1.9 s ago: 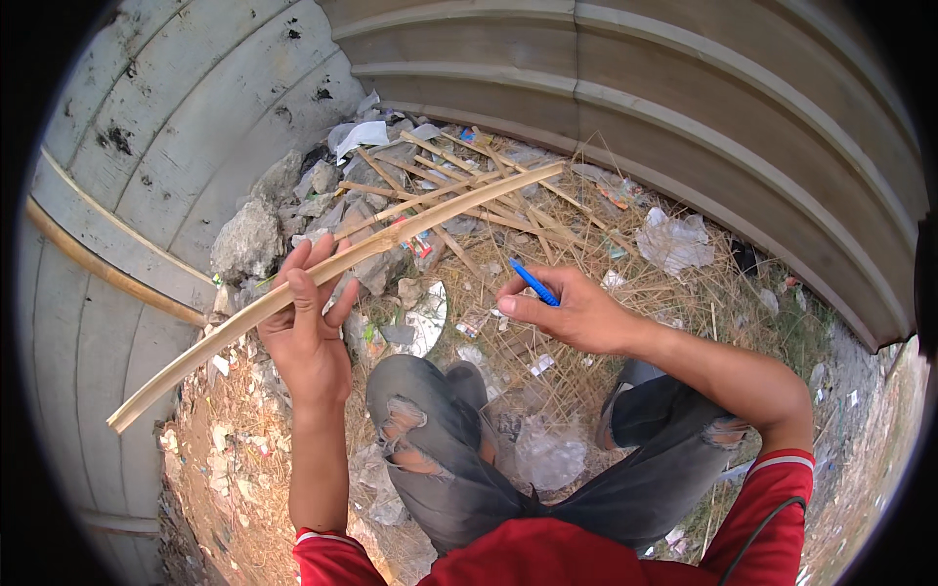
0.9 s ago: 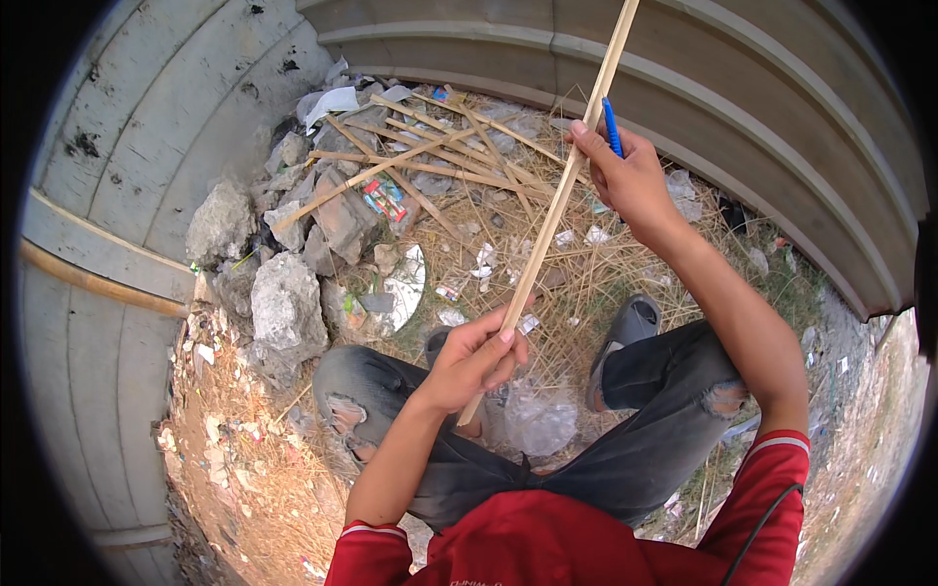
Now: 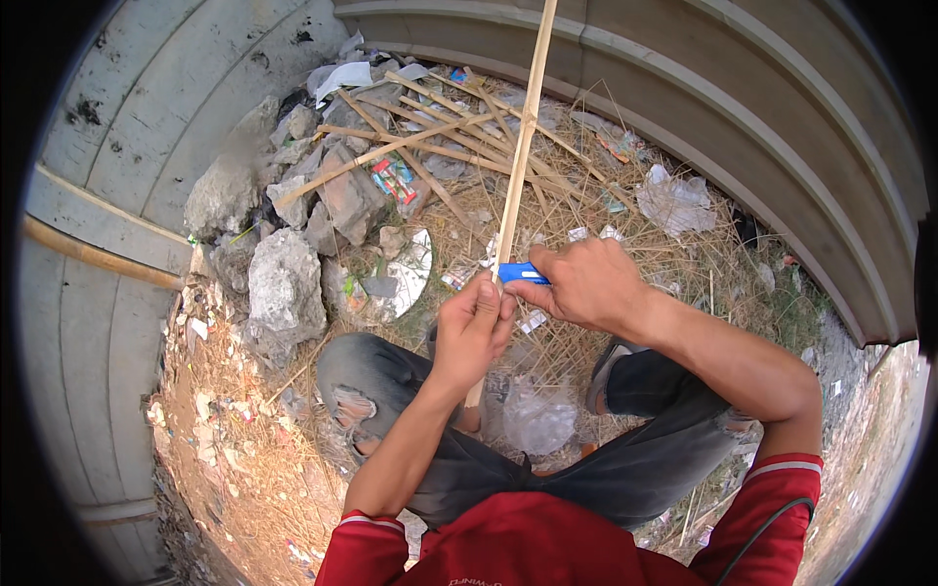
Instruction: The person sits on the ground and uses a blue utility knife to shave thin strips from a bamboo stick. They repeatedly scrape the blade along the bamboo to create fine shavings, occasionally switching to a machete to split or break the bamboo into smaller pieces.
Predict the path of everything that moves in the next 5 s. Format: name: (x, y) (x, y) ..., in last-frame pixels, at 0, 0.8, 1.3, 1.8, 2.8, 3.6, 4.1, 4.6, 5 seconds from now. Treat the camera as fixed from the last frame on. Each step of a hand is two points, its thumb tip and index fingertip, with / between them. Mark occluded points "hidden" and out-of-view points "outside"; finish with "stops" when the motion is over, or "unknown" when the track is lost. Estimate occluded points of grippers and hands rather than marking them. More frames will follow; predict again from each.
long flat bamboo stick: (513, 198) (512, 205) (525, 211) (568, 211) (569, 213) (521, 189) (544, 213) (556, 212) (536, 200)
blue utility knife: (525, 274) (535, 228) (563, 248) (571, 213) (599, 191) (525, 287) (567, 218) (576, 217) (548, 242)
left hand: (489, 279)/(517, 292) (487, 302)/(518, 286) (497, 302)/(517, 295) (526, 324)/(530, 290) (525, 329)/(522, 294) (495, 304)/(503, 281) (516, 321)/(522, 293) (523, 335)/(532, 307) (503, 330)/(513, 303)
right hand: (519, 288)/(548, 269) (518, 238)/(556, 254) (543, 270)/(548, 242) (544, 240)/(543, 232) (565, 172)/(564, 192) (514, 298)/(541, 288) (553, 231)/(581, 228) (567, 230)/(591, 221) (539, 248)/(575, 257)

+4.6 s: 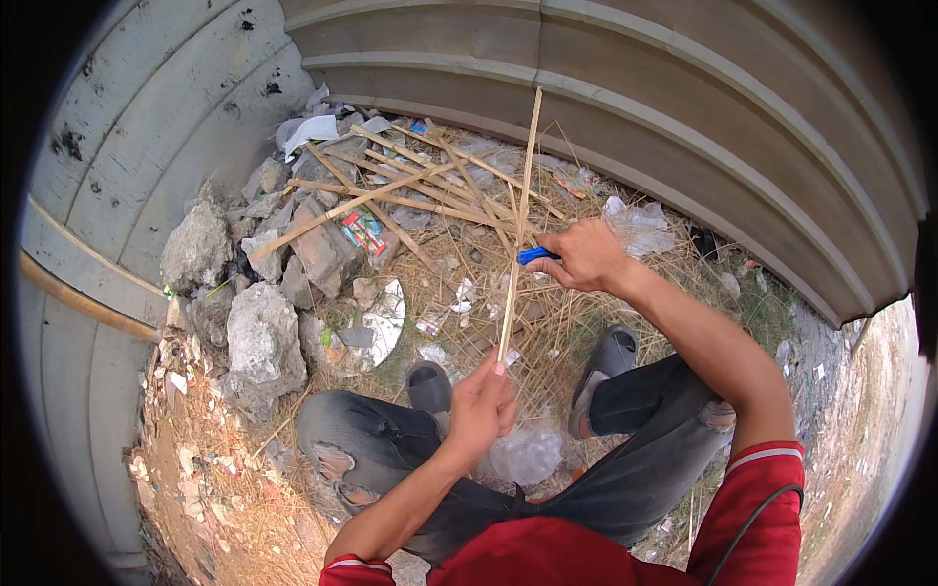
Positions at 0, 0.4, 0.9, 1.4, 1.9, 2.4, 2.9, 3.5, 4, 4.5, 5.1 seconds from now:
long flat bamboo stick: (519, 252) (500, 243) (513, 259) (506, 251) (520, 247) (542, 264) (547, 257) (510, 266) (445, 305) (449, 285) (473, 261)
blue utility knife: (538, 255) (514, 281) (533, 256) (541, 277) (566, 245) (541, 270) (561, 213) (549, 214) (490, 245) (683, 391) (653, 430)
left hand: (499, 368)/(505, 342) (480, 366)/(487, 341) (486, 367)/(494, 347) (454, 370)/(481, 351) (468, 363)/(489, 347) (472, 370)/(493, 368) (503, 374)/(505, 354) (390, 393)/(460, 319) (438, 285)/(418, 260) (441, 271)/(429, 251) (445, 226)/(438, 220)
right hand: (530, 268)/(552, 258) (506, 287)/(540, 293) (522, 268)/(553, 259) (517, 247)/(552, 288) (554, 268)/(566, 249) (552, 277)/(543, 266) (531, 229)/(541, 246) (526, 223)/(538, 235) (487, 253)/(501, 247) (667, 388)/(681, 386) (643, 438)/(669, 433)

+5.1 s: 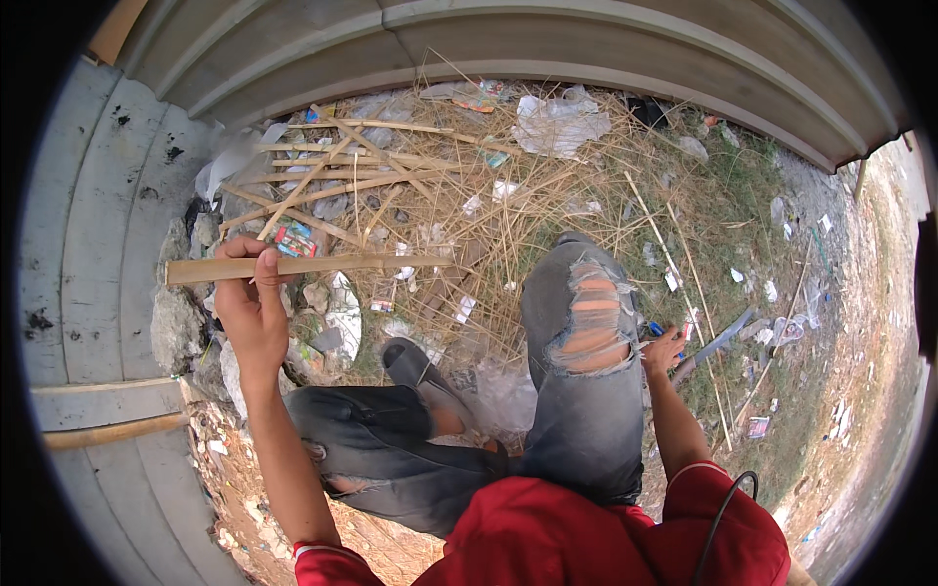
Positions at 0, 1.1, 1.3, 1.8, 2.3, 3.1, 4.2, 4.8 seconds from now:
long flat bamboo stick: (315, 265) (297, 232) (302, 221) (305, 231) (298, 227) (293, 232) (292, 237) (285, 248)
machete: (711, 349) (720, 321) (776, 178) (421, 306) (524, 148) (403, 277) (392, 255) (413, 304)
left hand: (266, 253)/(267, 245) (284, 202)/(273, 202) (285, 186)/(274, 186) (293, 207)/(286, 209) (286, 202)/(281, 205) (267, 205)/(266, 211) (261, 204)/(260, 211) (255, 219)/(256, 228)
right hand: (647, 342)/(674, 328) (725, 302)/(714, 308) (790, 250)/(750, 243) (468, 383)/(469, 395) (489, 398)/(472, 393) (445, 386)/(461, 396) (467, 308)/(463, 367) (456, 328)/(458, 372)

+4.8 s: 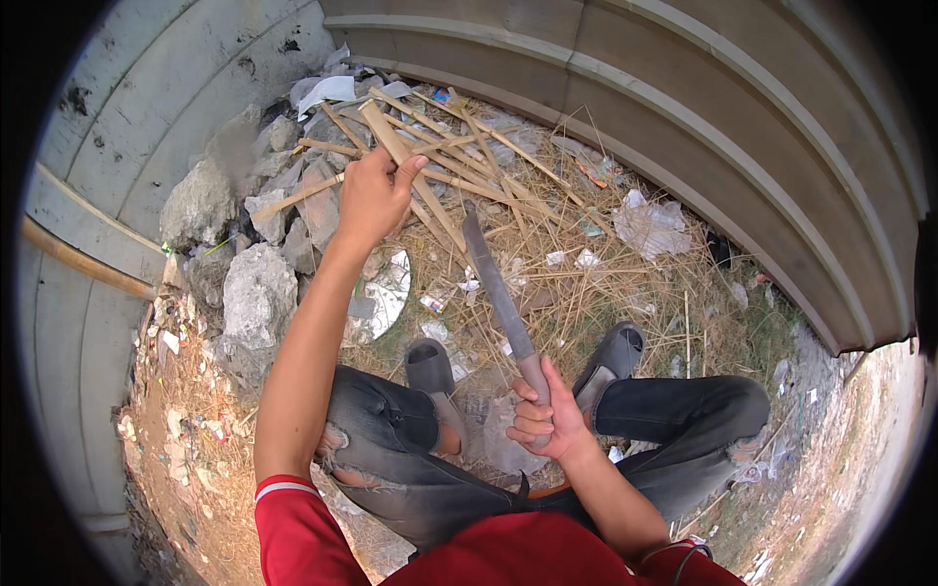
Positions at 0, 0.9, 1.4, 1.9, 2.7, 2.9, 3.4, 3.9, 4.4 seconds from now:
long flat bamboo stick: (431, 202) (439, 200) (438, 189) (497, 207) (493, 201) (496, 197) (478, 194) (495, 207) (494, 195)
machete: (510, 319) (519, 313) (502, 305) (539, 287) (535, 335) (536, 281) (537, 341) (535, 325) (532, 379)
left hand: (422, 157)/(408, 165) (432, 154)/(419, 160) (429, 118)/(417, 137) (507, 166)/(486, 182) (502, 153)/(479, 164) (506, 157)/(485, 162) (482, 156)/(465, 168) (508, 175)/(487, 182) (508, 164)/(485, 175)
right hand: (544, 358)/(531, 397) (554, 345)/(543, 381) (522, 403)/(516, 435) (551, 402)/(537, 432) (565, 384)/(545, 422) (531, 409)/(518, 433) (573, 392)/(563, 420) (551, 390)/(538, 422) (539, 404)/(537, 419)

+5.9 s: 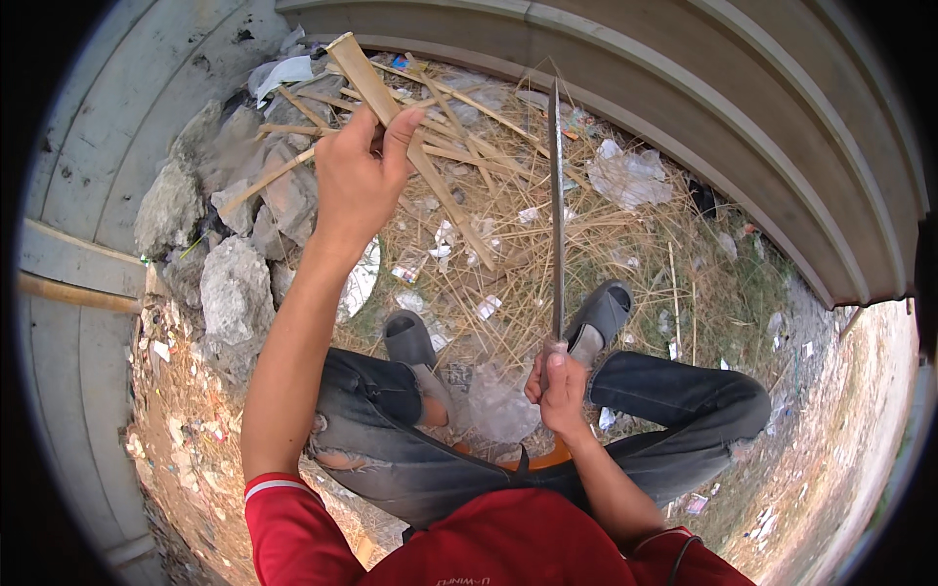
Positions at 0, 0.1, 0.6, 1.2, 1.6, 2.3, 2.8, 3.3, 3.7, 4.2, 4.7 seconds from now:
long flat bamboo stick: (419, 158) (426, 158) (415, 163) (418, 165) (417, 166) (430, 163) (422, 166) (417, 161) (405, 168) (397, 172) (393, 178)
machete: (558, 249) (519, 350) (542, 282) (526, 331) (697, 229) (519, 307) (520, 337) (541, 238) (492, 291) (513, 310) (489, 302)
left hand: (415, 112)/(400, 128) (418, 110)/(403, 126) (409, 117)/(395, 132) (415, 128)/(412, 141) (412, 131)/(415, 140) (431, 126)/(429, 136) (418, 127)/(418, 138) (409, 116)/(407, 129) (393, 119)/(397, 130) (367, 125)/(377, 137) (334, 132)/(364, 136)
right hand: (558, 353)/(538, 373) (526, 366)/(518, 389) (546, 344)/(533, 375) (543, 370)/(528, 405) (643, 381)/(586, 391) (552, 368)/(531, 413) (534, 375)/(524, 409) (516, 369)/(505, 389) (502, 350)/(500, 381) (519, 343)/(517, 375) (495, 361)/(498, 390)

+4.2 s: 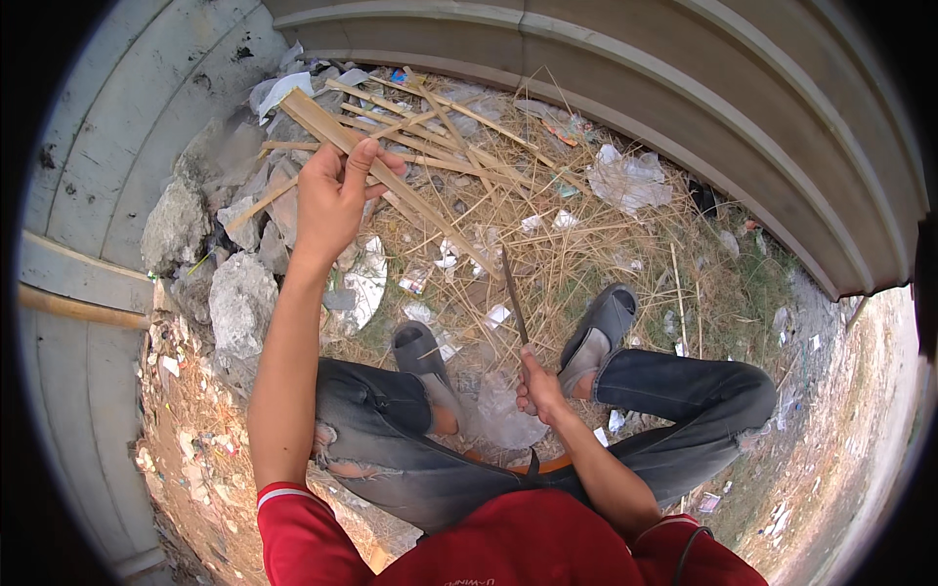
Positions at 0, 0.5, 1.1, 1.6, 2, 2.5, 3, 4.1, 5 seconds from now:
long flat bamboo stick: (400, 189) (397, 195) (417, 176) (417, 177) (424, 178) (473, 161) (450, 171) (445, 178) (425, 183)
machete: (519, 319) (494, 312) (540, 259) (580, 269) (533, 344) (580, 262) (645, 240) (524, 334) (494, 321)
left hand: (369, 144)/(379, 155) (338, 152)/(367, 155) (388, 120)/(395, 120) (397, 124)/(400, 127) (409, 123)/(413, 130) (430, 71)/(455, 115) (402, 96)/(436, 145) (384, 100)/(421, 147) (341, 118)/(382, 158)
right hand: (526, 352)/(525, 383) (503, 370)/(506, 398) (577, 344)/(557, 389) (603, 351)/(577, 393) (548, 396)/(536, 437) (568, 376)/(549, 406) (604, 379)/(557, 395) (544, 376)/(527, 410) (501, 345)/(502, 375)

